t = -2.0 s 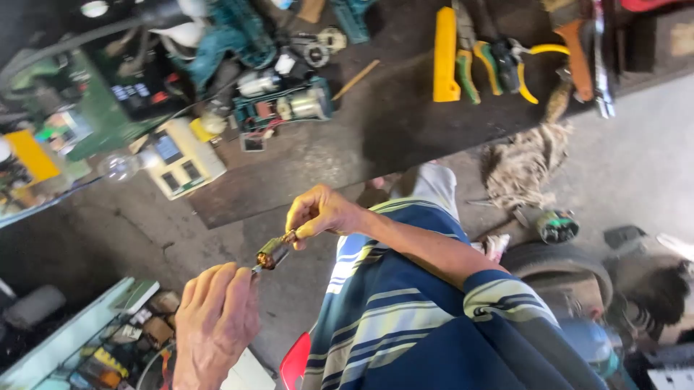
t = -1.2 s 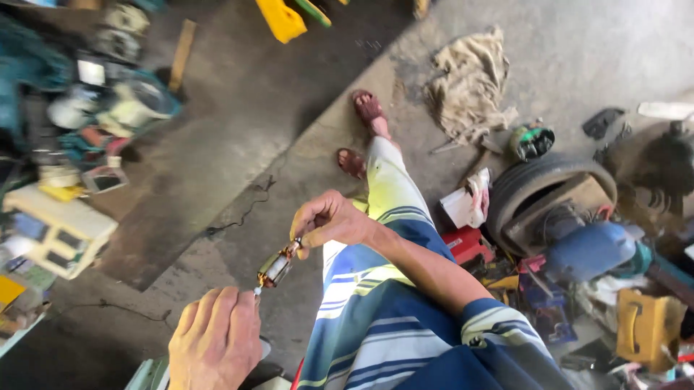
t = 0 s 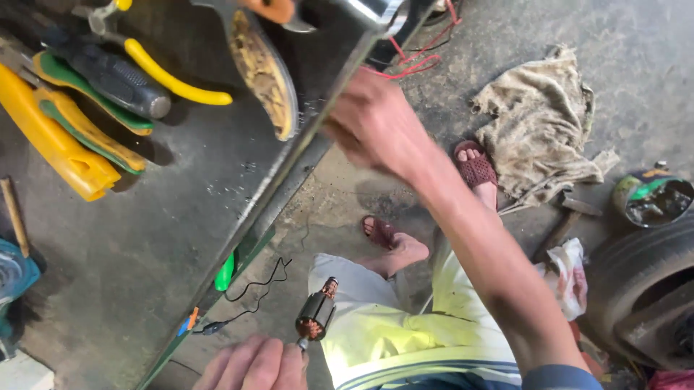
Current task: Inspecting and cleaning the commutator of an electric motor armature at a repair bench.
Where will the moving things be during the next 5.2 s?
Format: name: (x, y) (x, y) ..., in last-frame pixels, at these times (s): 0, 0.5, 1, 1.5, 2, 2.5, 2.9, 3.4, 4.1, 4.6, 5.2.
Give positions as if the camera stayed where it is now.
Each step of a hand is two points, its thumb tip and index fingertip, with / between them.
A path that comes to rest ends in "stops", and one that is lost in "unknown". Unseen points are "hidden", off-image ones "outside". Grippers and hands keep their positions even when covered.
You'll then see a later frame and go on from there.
copper-wound motor armature: (317, 315) (311, 311) (308, 335) (297, 354) (309, 345) outside outside outside outside outside outside
left hand: (300, 353)/(293, 348) (284, 340)/(296, 337) (287, 362)/(284, 365) outside/(277, 381) (282, 371)/(285, 379) outside outside outside outside outside outside
right hand: (325, 111)/(329, 120) (295, 111)/(296, 110) (320, 113)/(322, 104) (327, 128)/(335, 108) (382, 223)/(375, 209) outside outside outside outside outside outside

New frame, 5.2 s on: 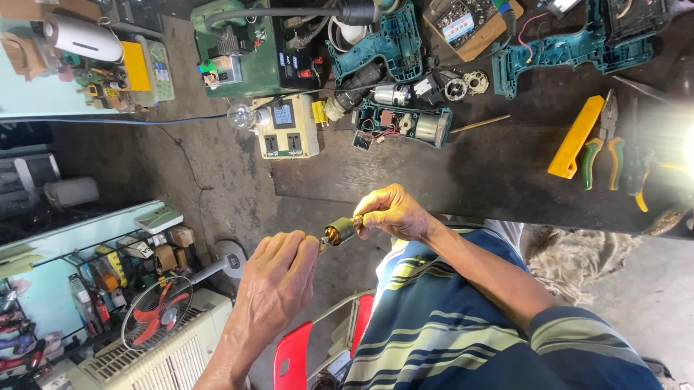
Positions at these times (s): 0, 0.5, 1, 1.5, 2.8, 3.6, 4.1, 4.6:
copper-wound motor armature: (339, 231) (339, 226) (335, 218) (351, 206) (398, 202) (349, 163) (340, 176) (333, 179)
left hand: (310, 244)/(307, 262) (307, 239)/(310, 249) (308, 232)/(306, 228) (318, 209)/(326, 224) (399, 200)/(411, 198) (355, 168)/(362, 167) (361, 174)/(364, 167) (355, 175)/(361, 165)
right hand: (365, 224)/(354, 220) (365, 220)/(354, 216) (366, 214)/(355, 209) (384, 209)/(384, 196) (394, 216)/(399, 209) (342, 163)/(353, 166) (320, 182)/(329, 183) (307, 184)/(312, 182)

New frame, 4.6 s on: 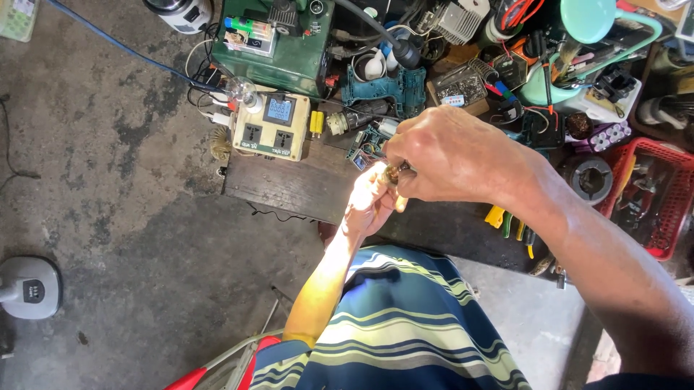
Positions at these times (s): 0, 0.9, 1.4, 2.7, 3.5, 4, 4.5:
left hand: (386, 181)/(395, 173) (393, 180)/(403, 175) (387, 181)/(399, 176) (392, 183)/(392, 171) (385, 174)/(399, 170) (388, 178)/(394, 171) (377, 169)/(412, 178)
right hand: (409, 165)/(401, 167) (409, 173)/(415, 183) (400, 173)/(415, 183) (410, 169)/(421, 178) (387, 194)/(415, 169) stops

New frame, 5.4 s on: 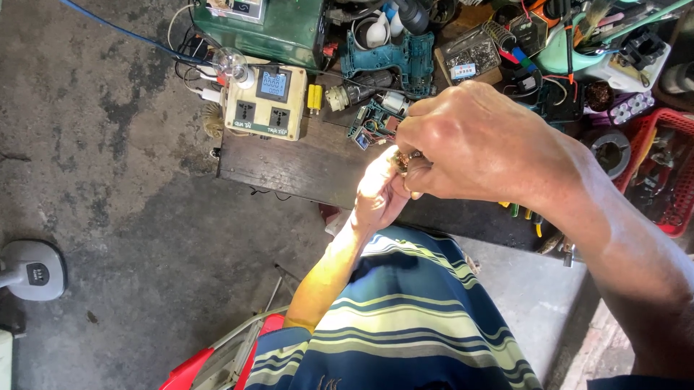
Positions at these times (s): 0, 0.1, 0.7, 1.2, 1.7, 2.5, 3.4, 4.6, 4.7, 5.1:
copper-wound motor armature: (401, 163) (401, 162) (403, 161) (404, 163) (404, 161) (411, 158) (367, 192) (388, 199) (381, 198) (388, 192)
left hand: (395, 158)/(414, 156) (396, 162)/(406, 163) (394, 154)/(419, 136) (396, 160)/(421, 149) (397, 158)/(413, 158) (398, 166)/(409, 161) (345, 183)/(337, 201) (383, 206)/(380, 201) (365, 207)/(366, 201) (379, 192)/(379, 185)
right hand: (414, 168)/(433, 156) (398, 178)/(431, 158) (383, 183)/(434, 157) (417, 163)/(441, 159) (415, 164)/(443, 158) (412, 171)/(431, 159) (387, 203)/(389, 194) (400, 204)/(390, 200) (401, 204)/(391, 200) (400, 199)/(393, 195)

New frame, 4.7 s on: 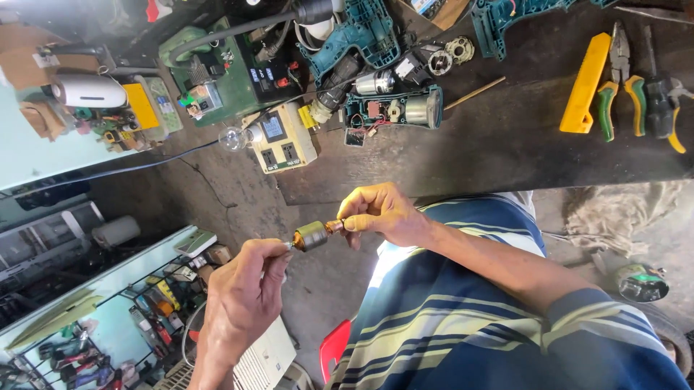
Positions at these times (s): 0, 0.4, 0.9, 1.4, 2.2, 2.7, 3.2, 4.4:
copper-wound motor armature: (311, 235) (310, 231) (305, 223) (307, 227) (311, 223) (305, 215) (304, 217) (303, 230)
left hand: (281, 259)/(281, 253) (275, 250)/(278, 240) (272, 239)/(276, 239) (272, 246)/(272, 235) (277, 249)/(278, 239) (270, 230)/(273, 237) (269, 235)/(268, 231) (270, 249)/(267, 247)
right hand: (347, 226)/(340, 223) (344, 221)/(338, 219) (343, 217)/(339, 210) (344, 219)/(338, 214) (346, 213)/(341, 206) (345, 208)/(341, 203) (345, 213)/(339, 204) (343, 221)/(335, 211)

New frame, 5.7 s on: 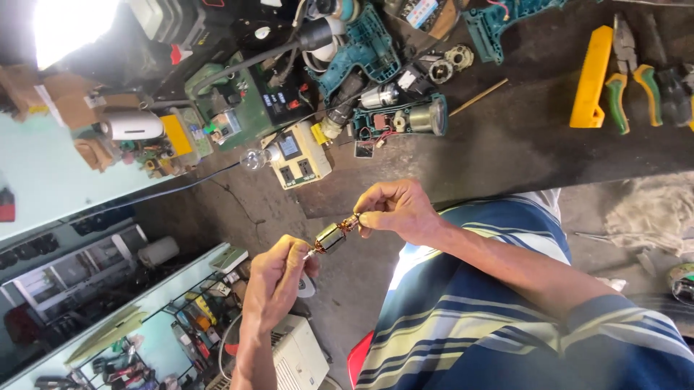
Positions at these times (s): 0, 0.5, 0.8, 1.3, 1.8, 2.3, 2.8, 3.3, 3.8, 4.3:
copper-wound motor armature: (331, 236) (325, 232) (325, 232) (323, 231) (318, 249) (307, 262) (309, 249) (313, 254) stops
left hand: (301, 247)/(309, 266) (302, 246)/(311, 260) (309, 250)/(308, 246) (301, 244)/(309, 234) (293, 259)/(298, 248) (279, 273)/(271, 278) (279, 261)/(280, 276) (282, 267)/(282, 267) (280, 268)/(281, 271) (285, 272)/(287, 270)
right hand: (361, 220)/(358, 214) (360, 220)/(354, 214) (360, 221)/(355, 216) (358, 225)/(353, 221) (350, 248)/(342, 245) (344, 255)/(332, 252) (349, 246)/(344, 245) (350, 250)/(344, 249) stops

